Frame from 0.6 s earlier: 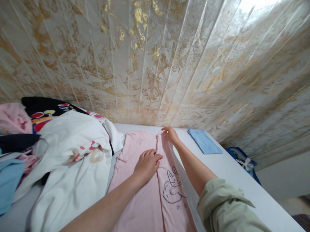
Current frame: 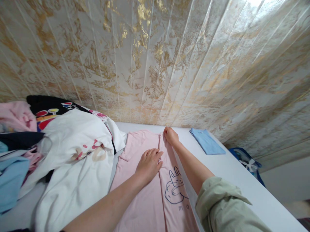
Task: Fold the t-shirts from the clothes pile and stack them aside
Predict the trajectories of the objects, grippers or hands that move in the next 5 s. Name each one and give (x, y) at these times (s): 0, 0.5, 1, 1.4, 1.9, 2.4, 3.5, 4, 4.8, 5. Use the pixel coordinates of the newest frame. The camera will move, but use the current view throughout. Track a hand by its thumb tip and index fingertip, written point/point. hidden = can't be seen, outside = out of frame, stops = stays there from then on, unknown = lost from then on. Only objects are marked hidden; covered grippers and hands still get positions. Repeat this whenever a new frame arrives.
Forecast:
pink t-shirt with bunny print: (151, 182) (148, 189) (148, 189) (148, 189) (148, 189) (146, 187) (150, 190) (156, 189) (161, 187) (162, 187)
left hand: (161, 162)/(164, 154) (159, 159)/(160, 150) (157, 158)/(160, 151) (165, 168)/(169, 161) (160, 160)/(164, 153) (124, 154)/(121, 154) (142, 167)/(142, 164) (146, 202)/(147, 198) outside/(163, 228) outside/(169, 231)
right hand: (166, 133)/(164, 133) (165, 143)/(164, 137) (167, 185)/(164, 167) (177, 225)/(170, 194) (165, 190)/(166, 170) (166, 182)/(162, 171) (144, 149)/(144, 149) (152, 148)/(153, 149) (154, 147)/(154, 148) (155, 147)/(154, 148)

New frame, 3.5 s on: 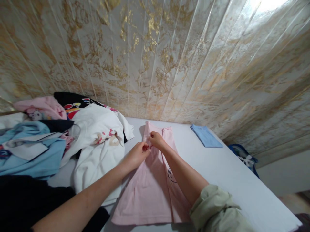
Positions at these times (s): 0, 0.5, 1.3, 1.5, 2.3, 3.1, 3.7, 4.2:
pink t-shirt with bunny print: (155, 171) (160, 171) (164, 170) (165, 170) (164, 170) (165, 169) stops
left hand: (150, 151)/(149, 149) (153, 175)/(154, 173) (164, 196)/(167, 195) (167, 204)/(171, 197) (162, 174)/(163, 161) (159, 171)/(165, 175) (164, 172)/(164, 174) (165, 172)/(163, 175)
right hand: (150, 139)/(150, 139) (156, 138)/(157, 140) (159, 138)/(158, 139) (159, 138)/(158, 139) (162, 146)/(162, 145) (164, 147)/(163, 147) (168, 160)/(167, 161) (169, 161)/(167, 161)

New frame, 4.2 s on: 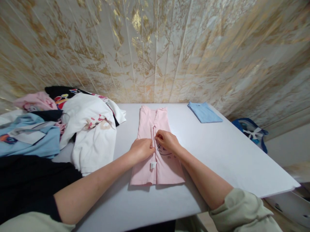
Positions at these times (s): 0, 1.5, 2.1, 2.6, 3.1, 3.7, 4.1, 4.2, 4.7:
left hand: (152, 147)/(150, 150) (150, 131)/(152, 125) (149, 132)/(151, 125) (149, 132)/(151, 125) (149, 130)/(151, 124) (157, 124)/(160, 122) (159, 121)/(158, 122) (160, 123)/(158, 123) (157, 125)/(159, 122)
right hand: (157, 138)/(156, 139) (168, 128)/(169, 130) (170, 124)/(171, 124) (167, 114)/(168, 117) (156, 126)/(157, 126) (159, 121)/(160, 121) (159, 120)/(158, 123) (162, 118)/(160, 119) (160, 112)/(155, 113)

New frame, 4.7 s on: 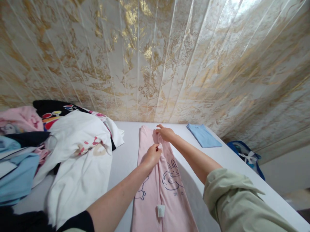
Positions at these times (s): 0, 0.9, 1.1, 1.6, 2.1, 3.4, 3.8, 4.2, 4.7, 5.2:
pink t-shirt with bunny print: (159, 177) (160, 176) (160, 176) (159, 176) (159, 176) (158, 175) (158, 175) (159, 175) (158, 173) (156, 163)
left hand: (160, 150)/(162, 146) (161, 150)/(163, 153) (163, 149)/(163, 152) (162, 143)/(163, 145) (169, 149)/(165, 143) (152, 149)/(155, 149) (153, 149)/(155, 148) (153, 153)/(154, 153) (153, 160)/(155, 149) (151, 152)/(153, 142)
right hand: (162, 134)/(156, 134) (161, 131)/(158, 127) (165, 131)/(163, 130) (164, 143)/(161, 140) (160, 144)/(159, 141) (159, 146)/(157, 140) (158, 146)/(157, 140) (158, 146)/(157, 140) (157, 151)/(159, 142) (159, 146)/(157, 143)

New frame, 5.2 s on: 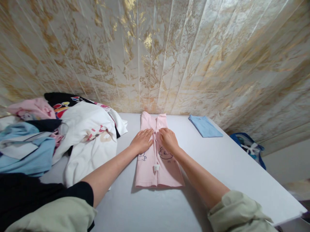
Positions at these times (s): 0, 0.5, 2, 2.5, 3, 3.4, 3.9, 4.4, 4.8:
left hand: (152, 140)/(154, 131) (152, 145)/(156, 142) (179, 185)/(177, 182) (185, 185)/(181, 185) (145, 142)/(146, 146) (142, 148)/(143, 145) (144, 150)/(144, 144) (147, 153)/(145, 156) (147, 153)/(145, 156)
right hand: (159, 135)/(157, 132) (162, 144)/(156, 144) (167, 142)/(161, 142) (167, 142)/(161, 142) (162, 149)/(161, 151) (155, 156)/(158, 158) (159, 155)/(160, 158) (159, 158)/(160, 160) (157, 158)/(159, 156)

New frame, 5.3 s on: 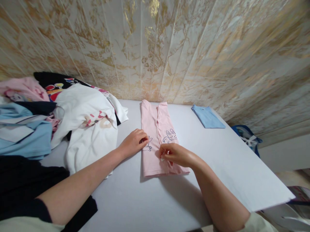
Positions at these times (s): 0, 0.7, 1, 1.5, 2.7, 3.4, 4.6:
pink t-shirt with bunny print: (158, 137) (159, 136) (156, 139) (156, 139) (156, 139) (148, 145) (152, 147)
left hand: (149, 141)/(147, 143) (162, 164)/(161, 145) (159, 157)/(160, 144) (160, 128)/(160, 121) (163, 140)/(159, 128) stops
right hand: (165, 158)/(161, 160) (165, 139)/(162, 138) (159, 139)/(157, 131) (158, 140)/(157, 131) (159, 118)/(161, 112) (147, 110)/(148, 111) (148, 107)/(150, 101)

